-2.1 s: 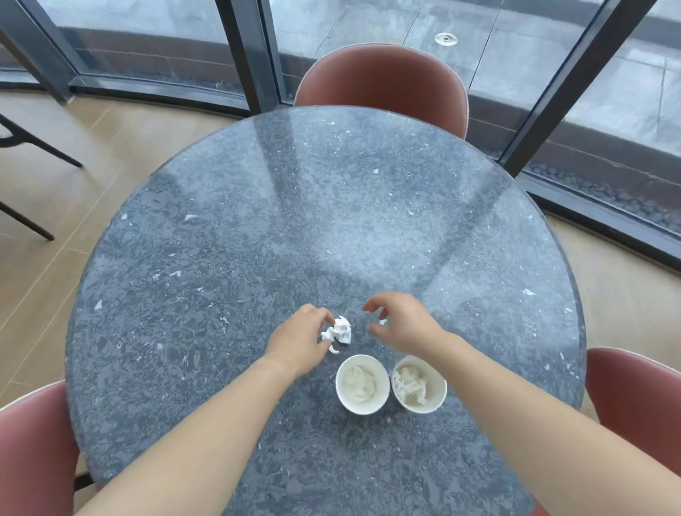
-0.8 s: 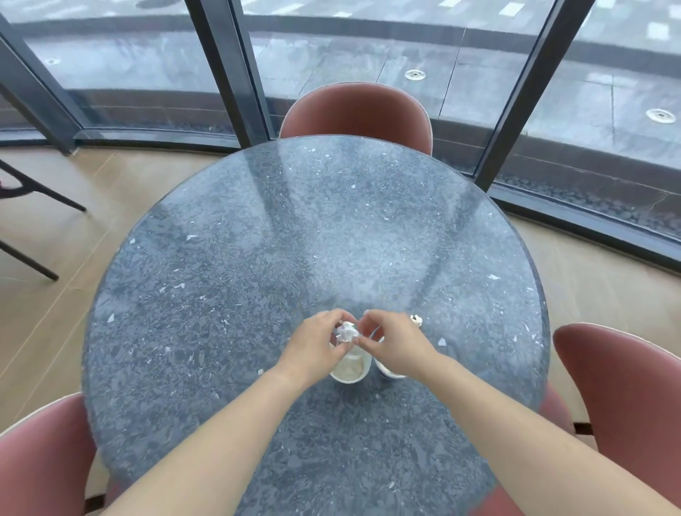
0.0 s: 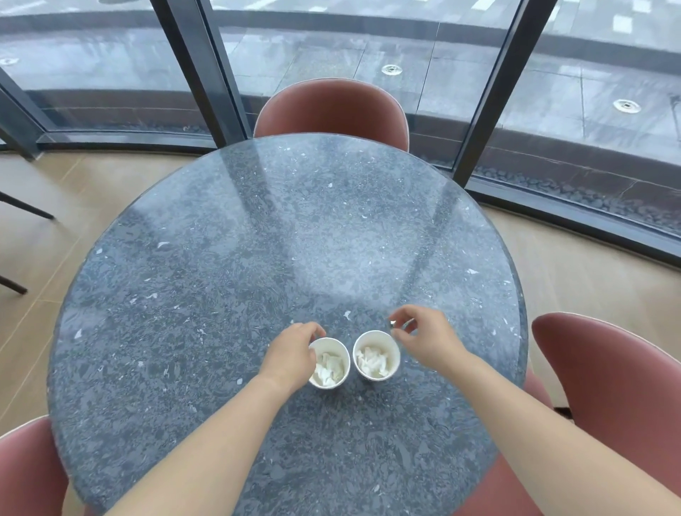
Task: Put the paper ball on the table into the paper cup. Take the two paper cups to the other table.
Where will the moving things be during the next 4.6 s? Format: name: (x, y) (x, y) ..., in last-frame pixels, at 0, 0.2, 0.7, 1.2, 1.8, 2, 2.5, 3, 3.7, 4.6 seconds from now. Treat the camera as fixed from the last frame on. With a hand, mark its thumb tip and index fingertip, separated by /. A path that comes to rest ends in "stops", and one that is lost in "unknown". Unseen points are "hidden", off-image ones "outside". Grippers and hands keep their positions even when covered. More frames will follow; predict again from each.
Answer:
red paper cup stack: (329, 363) (333, 337) (345, 306) (344, 303) (329, 349) (332, 365) (344, 380) (450, 433) outside hidden
red paper cup stack: (376, 355) (376, 355) (376, 355) (376, 355) (373, 353) (372, 355) (382, 371) (513, 457) outside hidden
crumpled white paper ball: (329, 368) (333, 342) (345, 309) hidden hidden hidden hidden hidden hidden hidden
small white paper ball: (395, 323) (396, 316) (397, 315) (395, 314) (380, 367) hidden hidden hidden hidden hidden
left hand: (308, 345)/(324, 334) (315, 324)/(327, 315) (332, 299)/(334, 287) (344, 322)/(349, 310) (328, 357)/(336, 346) (332, 373)/(341, 361) (341, 392)/(350, 381) (443, 451)/(468, 446) outside unknown
right hand: (394, 330)/(390, 324) (399, 322)/(394, 318) (396, 325)/(387, 316) (388, 321)/(384, 314) (375, 372)/(370, 359) (386, 378)/(375, 368) (401, 380)/(391, 374) (533, 509)/(525, 489) outside unknown

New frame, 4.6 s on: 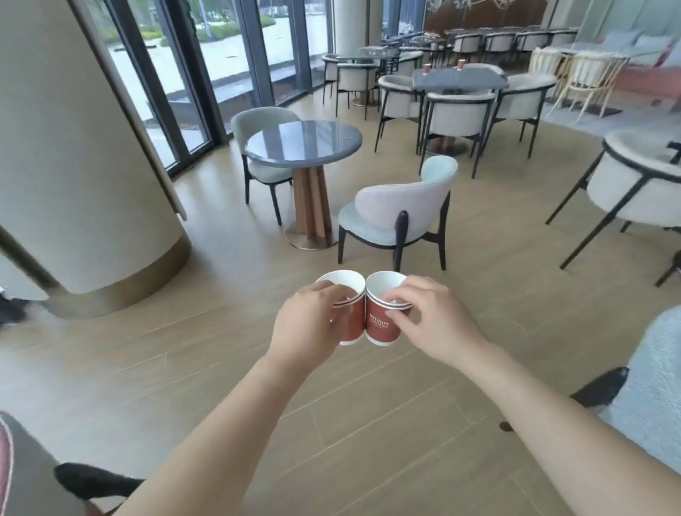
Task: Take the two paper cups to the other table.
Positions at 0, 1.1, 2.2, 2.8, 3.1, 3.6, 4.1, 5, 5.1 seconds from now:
red paper cup stack: (345, 305) (616, 219) outside (669, 135) (606, 111) (542, 84) (534, 72) (502, 62) (496, 63)
red paper cup stack: (385, 306) (653, 242) outside outside (624, 122) (557, 91) (547, 76) (512, 65) (506, 66)
left hand: (345, 304)/(356, 298) (617, 214)/(625, 219) outside (668, 133)/(677, 135) (603, 110)/(612, 110) (539, 82)/(546, 81) (530, 71)/(536, 70) (500, 64)/(504, 61) (493, 65)/(498, 62)
right hand: (390, 311)/(385, 303) (659, 244)/(656, 238) outside outside (630, 117)/(627, 115) (562, 87)/(559, 84) (551, 72)/(548, 70) (515, 62)/(513, 60) (509, 63)/(507, 61)

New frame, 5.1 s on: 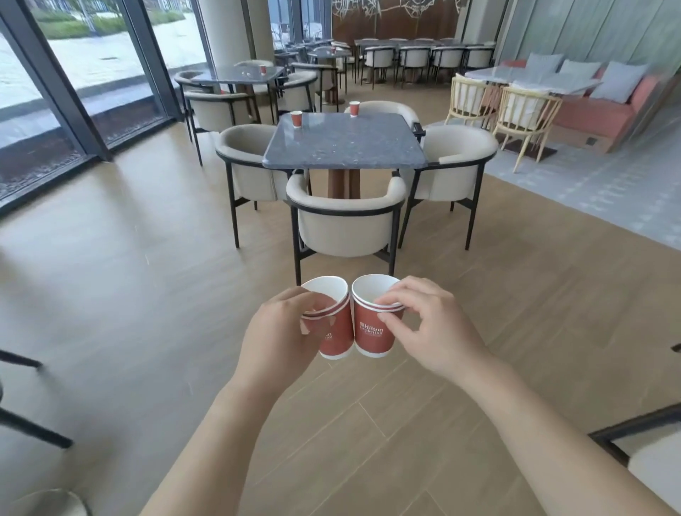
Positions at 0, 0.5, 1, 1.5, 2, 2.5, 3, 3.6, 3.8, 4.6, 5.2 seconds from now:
red paper cup stack: (330, 316) (310, 243) (271, 187) (198, 154) (172, 133) (169, 117) (147, 110) (170, 96) (181, 88) (212, 79) (249, 80)
red paper cup stack: (376, 315) (342, 244) (291, 182) (216, 150) (188, 131) (183, 116) (161, 108) (181, 98) (189, 90) (218, 80) (251, 81)
left hand: (321, 323)/(336, 313) (306, 246)/(313, 241) (267, 190)/(272, 186) (194, 156)/(199, 152) (169, 133)/(173, 130) (165, 119)/(169, 116) (145, 112)/(147, 109) (168, 95)/(172, 96) (178, 89)/(182, 88) (211, 80)/(213, 80) (248, 80)/(250, 81)
right hand: (385, 315)/(376, 305) (348, 244)/(343, 238) (295, 183)/(291, 179) (220, 150)/(215, 146) (192, 132)/(188, 128) (186, 117)/(183, 114) (164, 109)/(161, 107) (183, 99)/(181, 97) (192, 91)/(189, 89) (217, 81)/(217, 80) (251, 82)/(250, 80)

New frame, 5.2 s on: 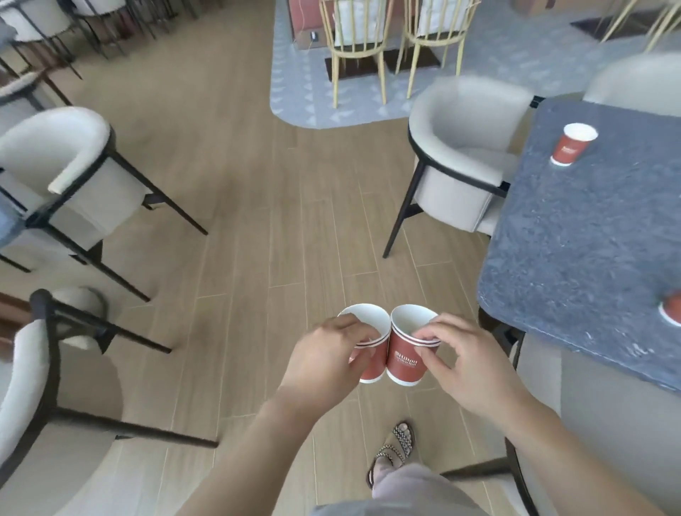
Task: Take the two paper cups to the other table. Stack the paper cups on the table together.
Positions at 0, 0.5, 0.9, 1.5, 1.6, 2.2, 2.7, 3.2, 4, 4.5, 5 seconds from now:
red paper cup stack: (367, 342) (454, 233) (515, 192) (599, 234) (613, 235) (631, 247) (631, 240) (650, 232) (639, 228) (625, 161) (606, 105)
red paper cup stack: (411, 344) (488, 244) (544, 211) (634, 263) (648, 268) (662, 281) outside outside outside (637, 199) (605, 160)
single red paper cup: (672, 309) (672, 309) (672, 309) (672, 309) (672, 309) (672, 309) (672, 309) (672, 309) (658, 299) (600, 223) (576, 186)
left hand: (365, 347)/(379, 343) (451, 233)/(459, 234) (512, 194)/(518, 195) (591, 234)/(600, 238) (600, 237)/(608, 242) (618, 251)/(623, 256) (629, 241)/(638, 247) (642, 234)/(648, 240) (632, 228)/(641, 233) (615, 164)/(625, 166) (597, 109)/(604, 106)
right hand: (419, 348)/(415, 346) (496, 250)/(492, 244) (545, 226)/(545, 216) (628, 274)/(626, 265) (639, 278)/(636, 272) (640, 283)/(639, 282) outside outside (678, 285)/outside (631, 204)/(629, 202) (594, 162)/(594, 163)

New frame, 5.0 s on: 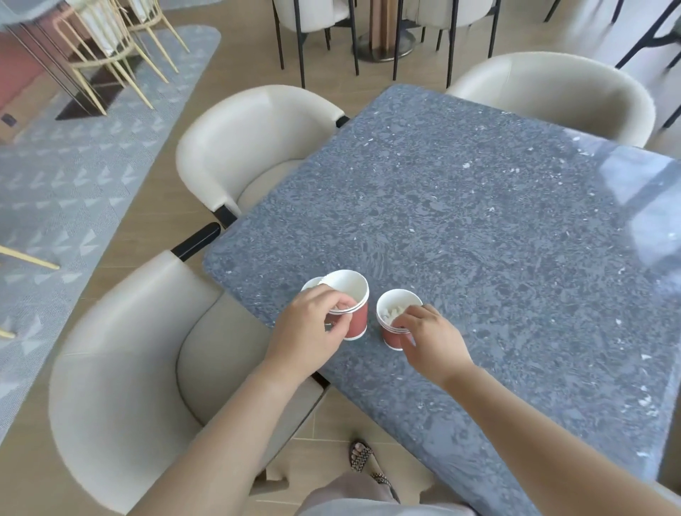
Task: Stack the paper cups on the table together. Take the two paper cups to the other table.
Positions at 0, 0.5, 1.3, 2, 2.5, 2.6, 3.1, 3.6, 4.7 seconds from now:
red paper cup stack: (347, 303) (321, 281) (350, 307) (425, 318) (668, 458) outside outside hidden hidden
red paper cup stack: (398, 315) (394, 313) (396, 314) (482, 346) outside outside outside hidden hidden
single red paper cup: (393, 337) (385, 333) (385, 334) (466, 364) outside outside outside hidden hidden
single red paper cup: (313, 286) (313, 286) (356, 333) (427, 343) (632, 478) outside outside hidden hidden
left hand: (346, 315)/(350, 308) (321, 294)/(325, 288) (347, 328)/(356, 324) (420, 334)/(435, 327) (660, 471)/outside outside outside unknown
right hand: (399, 331)/(392, 324) (394, 330)/(389, 325) (400, 336)/(394, 320) (480, 359)/(477, 346) outside outside outside unknown

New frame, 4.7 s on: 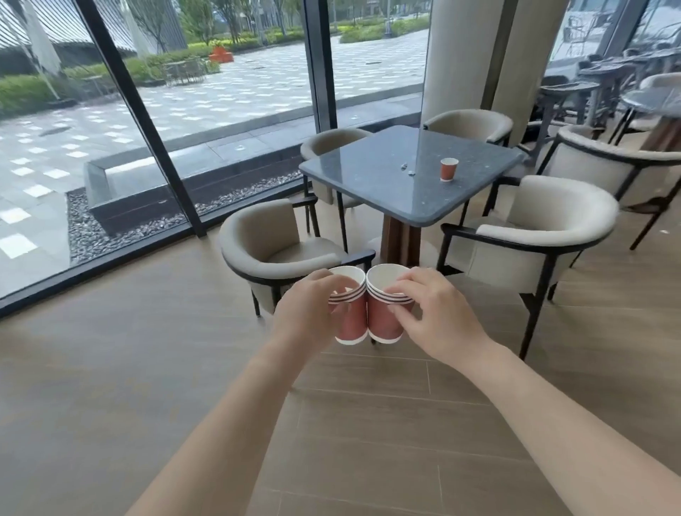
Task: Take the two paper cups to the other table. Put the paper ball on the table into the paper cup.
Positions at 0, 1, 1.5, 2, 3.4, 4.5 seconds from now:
red paper cup stack: (348, 301) (459, 237) (457, 181) (496, 156) (415, 169) (414, 171)
red paper cup stack: (388, 300) (488, 240) (479, 185) (517, 159) (431, 168) (432, 170)
single red paper cup: (385, 323) (486, 248) (473, 188) (513, 160) (430, 168) hidden
single red paper cup: (352, 325) (463, 247) (456, 188) (497, 161) hidden hidden
left hand: (340, 304)/(357, 286) (454, 233)/(466, 225) (452, 176)/(463, 172) (492, 155)/(500, 150) (416, 171)/(418, 170) (406, 158)/(405, 159)
right hand: (395, 307)/(387, 294) (497, 238)/(492, 231) (484, 184)/(480, 179) (523, 157)/(519, 153) (433, 168)/(433, 168) (413, 158)/(412, 158)

